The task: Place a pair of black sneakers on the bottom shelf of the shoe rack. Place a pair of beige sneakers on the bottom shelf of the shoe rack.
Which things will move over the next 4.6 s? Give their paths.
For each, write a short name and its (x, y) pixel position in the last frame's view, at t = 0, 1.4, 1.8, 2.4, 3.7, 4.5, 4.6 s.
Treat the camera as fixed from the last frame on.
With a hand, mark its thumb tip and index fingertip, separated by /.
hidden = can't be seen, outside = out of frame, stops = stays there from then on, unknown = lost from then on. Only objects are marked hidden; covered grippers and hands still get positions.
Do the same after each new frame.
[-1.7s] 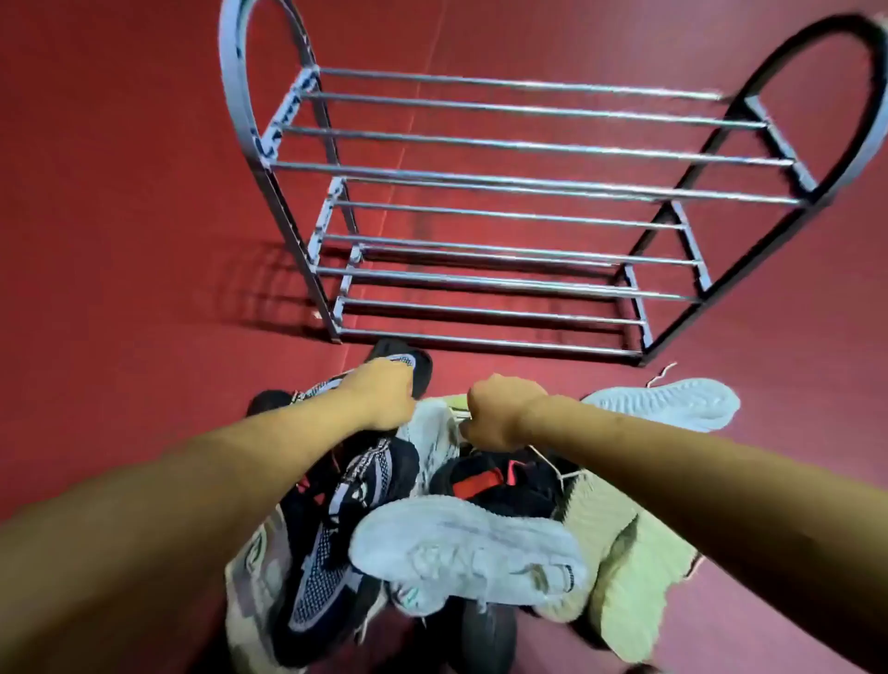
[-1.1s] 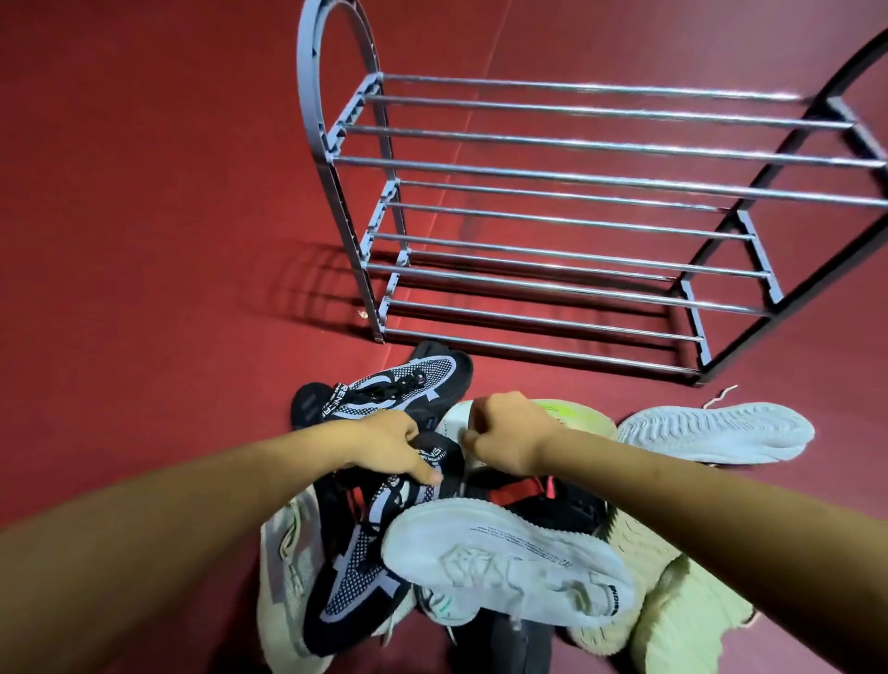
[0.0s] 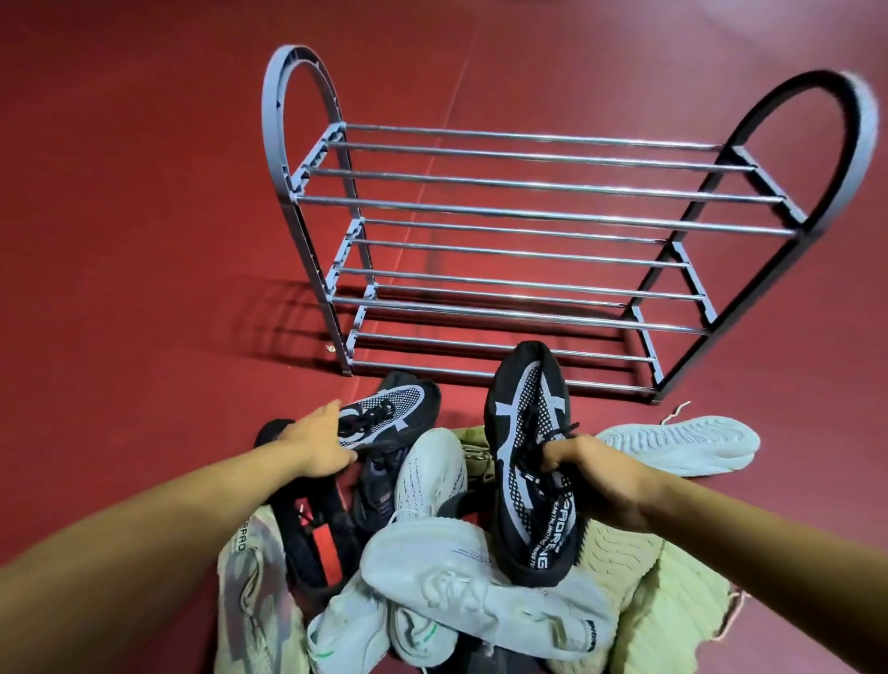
black sneaker with white pattern: (531, 463) (478, 531) (489, 500) (498, 394) (441, 314) (434, 325) (434, 325)
black sneaker with white pattern: (368, 420) (435, 471) (440, 471) (417, 380) (393, 314) (384, 319) (384, 319)
left hand: (358, 453)/(335, 402) (437, 466)/(450, 488) (435, 478)/(451, 484) (410, 377)/(419, 388) (405, 367)/(386, 355) (414, 400)/(410, 379) (430, 417)/(428, 407)
right hand: (544, 479)/(528, 474) (447, 404)/(471, 458) (483, 494)/(513, 473) (510, 397)/(519, 395) (434, 372)/(443, 362) (486, 384)/(478, 372) (498, 396)/(489, 392)

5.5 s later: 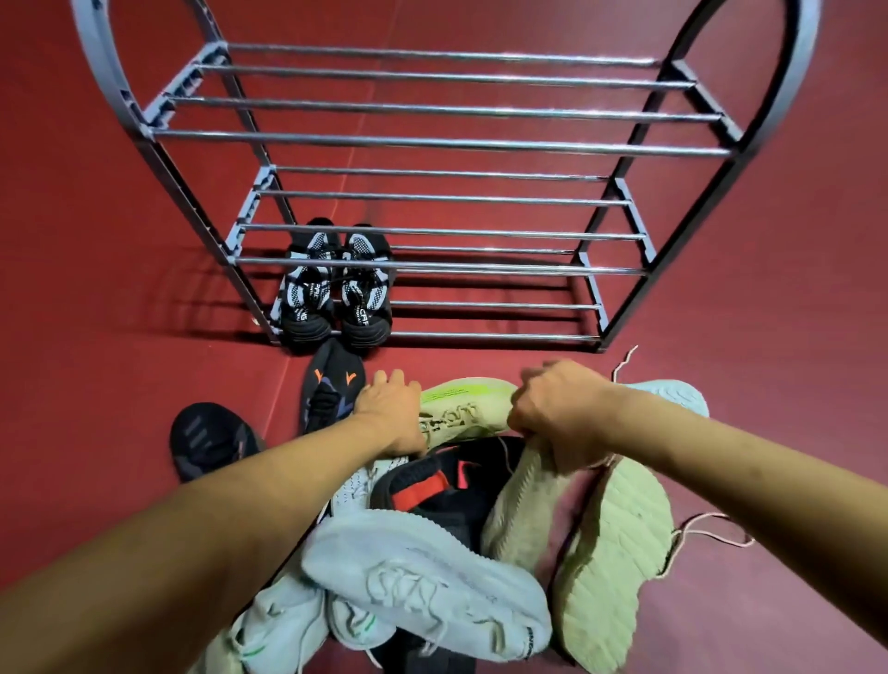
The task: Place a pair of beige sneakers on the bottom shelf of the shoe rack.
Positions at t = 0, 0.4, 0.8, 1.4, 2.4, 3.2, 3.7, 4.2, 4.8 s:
beige sneaker with lime stripe: (455, 413) (456, 411) (456, 412) (451, 411) (390, 453) (439, 359) (441, 307) (424, 263) (425, 279)
beige sneaker with lime stripe: (527, 500) (584, 465) (548, 486) (542, 493) (472, 428) (507, 368) (493, 307) (475, 261) (470, 269)
left hand: (426, 444)/(409, 392) (424, 441)/(409, 394) (422, 440)/(410, 389) (417, 415)/(402, 400) (399, 430)/(367, 453) (423, 352)/(430, 381) (430, 306)/(435, 318) (399, 283)/(406, 279) (414, 277)/(399, 283)
right hand: (554, 458)/(542, 433) (598, 384)/(612, 373) (543, 404)/(548, 392) (568, 421)/(575, 440) (483, 420)/(481, 414) (522, 366)/(526, 365) (499, 300)/(514, 322) (499, 274)/(504, 279) (498, 276)/(497, 292)

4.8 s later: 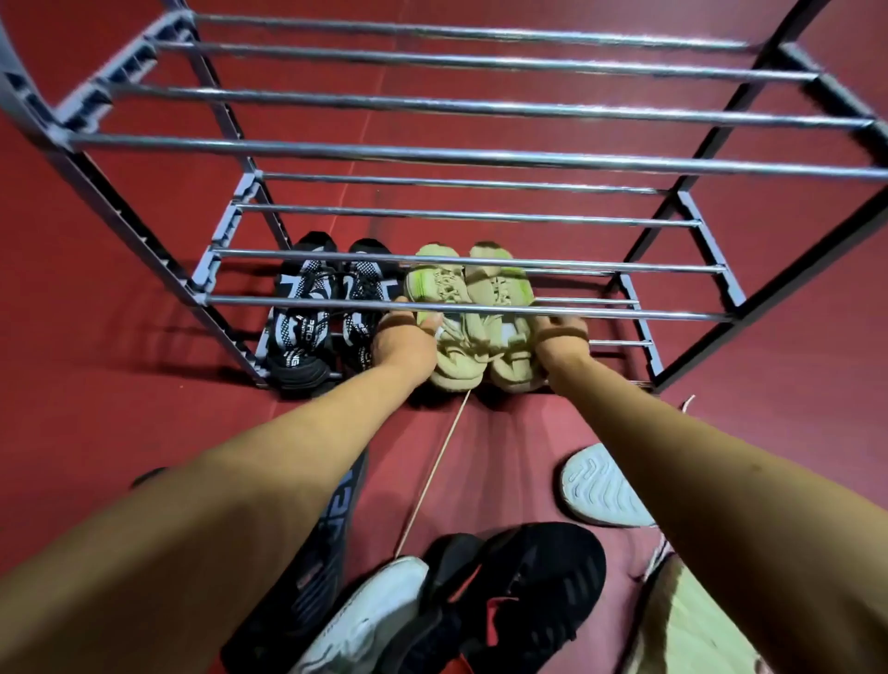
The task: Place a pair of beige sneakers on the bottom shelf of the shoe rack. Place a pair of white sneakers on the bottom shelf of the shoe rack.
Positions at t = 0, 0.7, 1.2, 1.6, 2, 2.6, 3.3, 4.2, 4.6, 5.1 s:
beige sneaker with lime stripe: (444, 317) (443, 313) (439, 299) (441, 310) stops
white sneaker with printed text: (617, 486) (617, 486) (617, 486) (738, 557) outside outside outside outside outside outside
white sneaker with printed text: outside outside outside outside outside outside outside outside outside (493, 617)
white sneaker with green accents: outside outside outside outside outside outside outside (331, 572) (327, 619) (327, 619)
left hand: (430, 314)/(411, 317) (429, 376)/(423, 352) (443, 379)/(425, 340) (484, 457)/(490, 410) (522, 507)/(508, 476) (534, 493)/(524, 496) (407, 605)/(421, 566) (362, 517)/(303, 485) (408, 545)/(391, 540) (453, 552)/(455, 530)
right hand: (531, 310)/(529, 331) (501, 395)/(533, 345) (515, 397)/(529, 351) (624, 492)/(614, 438) (630, 476)/(622, 445) (559, 433)/(541, 405) (554, 484)/(538, 445) (512, 487)/(489, 443) (528, 477)/(502, 457) (550, 477)/(523, 442)

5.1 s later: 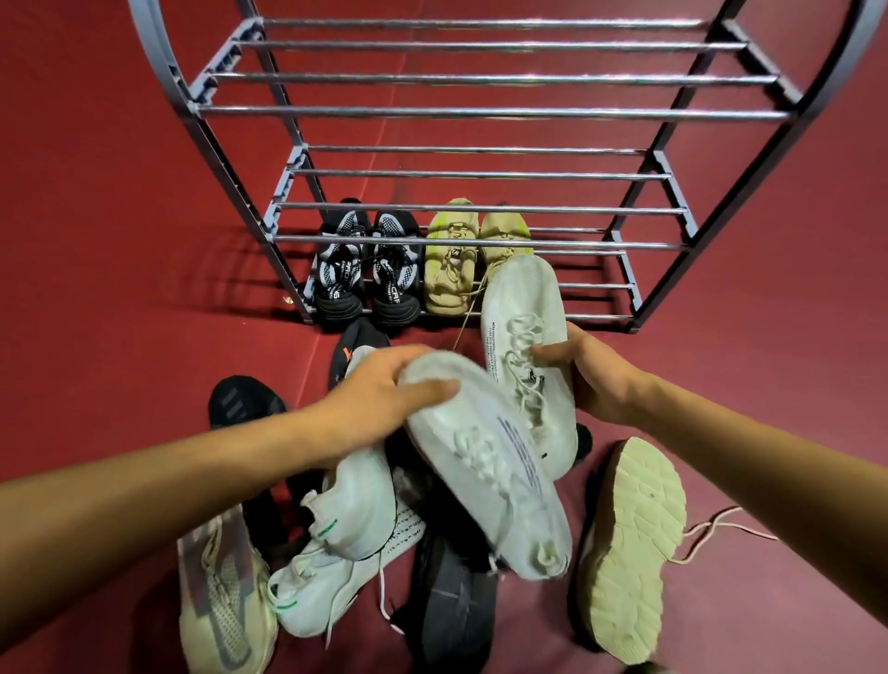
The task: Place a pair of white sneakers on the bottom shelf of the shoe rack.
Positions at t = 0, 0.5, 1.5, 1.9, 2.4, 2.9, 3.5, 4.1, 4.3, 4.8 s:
white sneaker with printed text: (530, 361) (477, 308) (433, 447) (410, 411) (513, 367) (570, 291) (566, 274) (564, 266) (561, 264) (555, 247)
white sneaker with printed text: (486, 461) (501, 436) (489, 443) (528, 440) (597, 353) (615, 320) (617, 293) (615, 271) (615, 270) (609, 263)
left hand: (453, 388)/(456, 379) (461, 309)/(450, 331) (424, 374)/(423, 402) (409, 395)/(391, 396) (467, 353)/(459, 380) (535, 285)/(531, 305) (535, 276)/(529, 286) (573, 285)/(559, 286) (567, 364)/(556, 304) (554, 310)/(551, 287)
right hand: (529, 359)/(509, 336) (495, 333)/(454, 363) (498, 363)/(509, 410) (538, 438)/(527, 379) (619, 323)/(609, 343) (630, 320)/(641, 330) (616, 357)/(636, 334) (621, 346)/(624, 303) (625, 349)/(629, 299) (599, 361)/(622, 306)

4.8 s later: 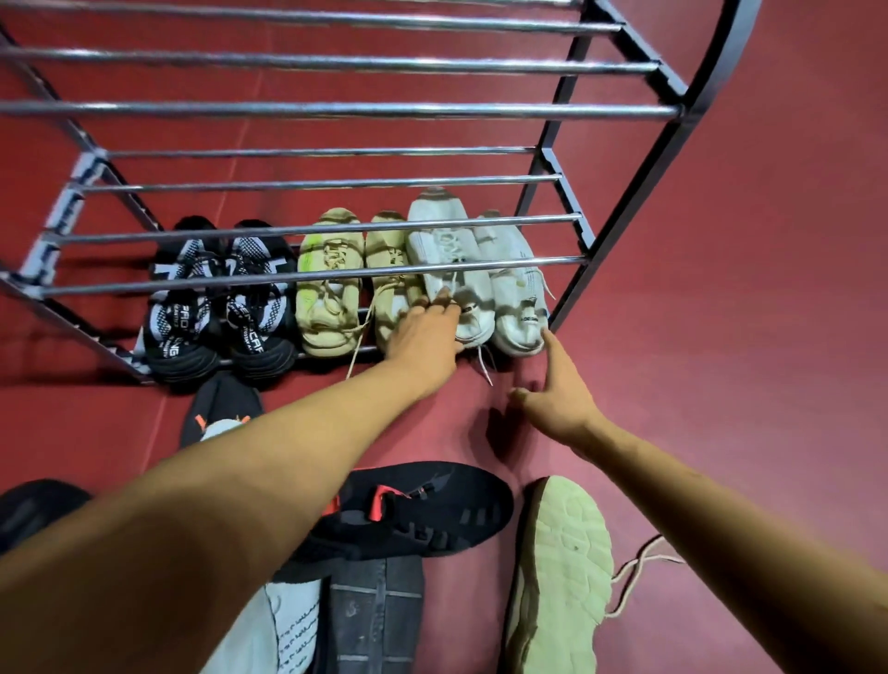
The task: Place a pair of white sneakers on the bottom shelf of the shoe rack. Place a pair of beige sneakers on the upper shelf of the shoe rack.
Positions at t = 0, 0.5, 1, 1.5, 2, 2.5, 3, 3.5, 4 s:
beige sneaker with pink and grey pattern: (559, 581) (565, 593) (521, 490) (404, 449) (426, 460) (438, 453) (410, 483) (377, 501) (324, 555)
beige sneaker with pink and grey pattern: outside outside outside outside outside outside outside hidden (378, 606)
white sneaker with green accents: (243, 632) (243, 632) (212, 591) (218, 574) (212, 557) (200, 573) stops
left hand: (458, 341)/(453, 313) (253, 425)/(252, 403) (238, 499)/(181, 497) (222, 526)/(193, 534) (217, 481)/(220, 471) (102, 490)/(56, 480) outside outside (332, 466)/(320, 520)
right hand: (511, 399)/(530, 329) (498, 585)/(564, 551) (537, 476)/(518, 462) (407, 431)/(398, 450) (420, 528)/(437, 453) (433, 487)/(452, 444) (408, 512)/(419, 475) (365, 533)/(387, 495) (420, 457)/(353, 520)

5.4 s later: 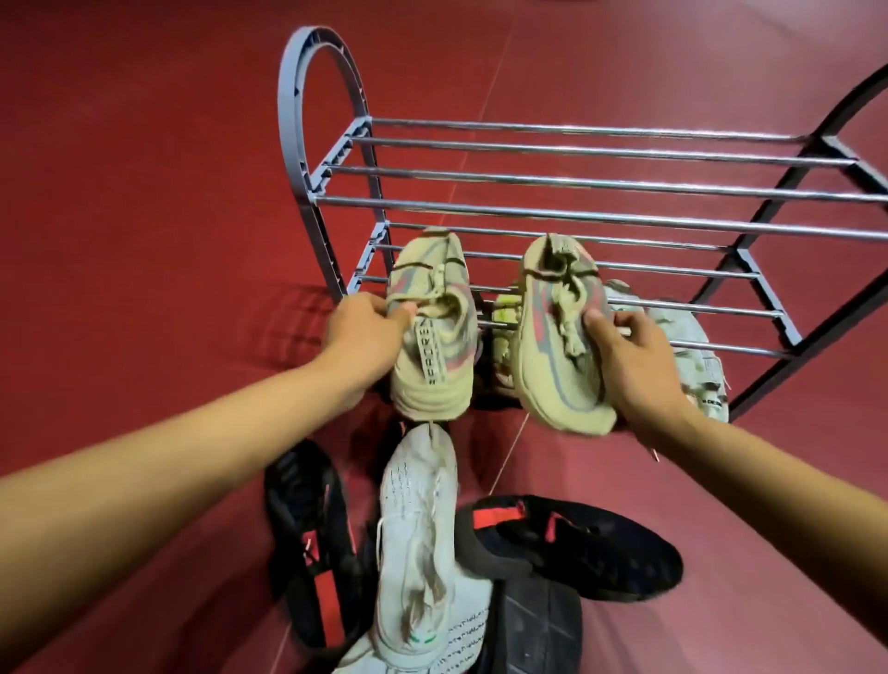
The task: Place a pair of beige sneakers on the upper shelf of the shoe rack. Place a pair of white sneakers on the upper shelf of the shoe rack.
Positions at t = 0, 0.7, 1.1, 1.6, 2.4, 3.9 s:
beige sneaker with pink and grey pattern: (431, 327) (431, 288) (416, 260) (402, 256) stops
beige sneaker with pink and grey pattern: (562, 333) (518, 286) (490, 260) (461, 257) stops
white sneaker with green accents: (416, 545) (416, 545) (416, 545) (416, 545) (419, 541) (352, 501)
white sneaker with green accents: (451, 632) (451, 632) (451, 632) (451, 632) (451, 632) (435, 609)
left hand: (409, 301)/(398, 328) (471, 366)/(437, 284) (414, 318)/(410, 285) (397, 308)/(394, 288) (440, 503)/(390, 488) (339, 454)/(338, 458)
right hand: (590, 307)/(590, 326) (526, 300)/(555, 285) (481, 320)/(500, 305) (457, 324)/(470, 308) (537, 555)/(528, 493) (416, 661)/outside

